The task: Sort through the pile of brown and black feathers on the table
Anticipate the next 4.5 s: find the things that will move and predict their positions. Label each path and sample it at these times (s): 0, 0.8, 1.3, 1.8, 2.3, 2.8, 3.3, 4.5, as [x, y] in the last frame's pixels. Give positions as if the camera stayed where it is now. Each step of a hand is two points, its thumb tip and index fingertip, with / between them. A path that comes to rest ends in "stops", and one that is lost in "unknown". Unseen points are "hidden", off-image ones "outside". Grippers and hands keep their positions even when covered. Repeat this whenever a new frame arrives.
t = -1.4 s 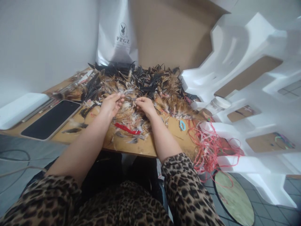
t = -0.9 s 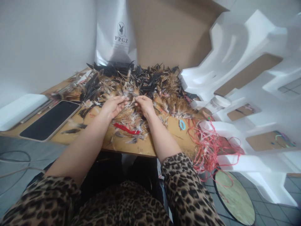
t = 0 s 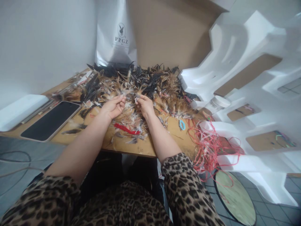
left hand: [124, 97]/[123, 96] [129, 101]/[128, 100] [129, 102]/[129, 103] [129, 102]/[129, 100] [128, 102]/[128, 100] [131, 102]/[130, 104] [129, 102]/[130, 100] [126, 98]/[125, 99]
right hand: [136, 99]/[137, 97] [132, 97]/[134, 99] [133, 96]/[135, 99] [132, 96]/[135, 100] [131, 98]/[133, 100] [132, 97]/[134, 99] [132, 97]/[134, 97] [129, 97]/[131, 99]

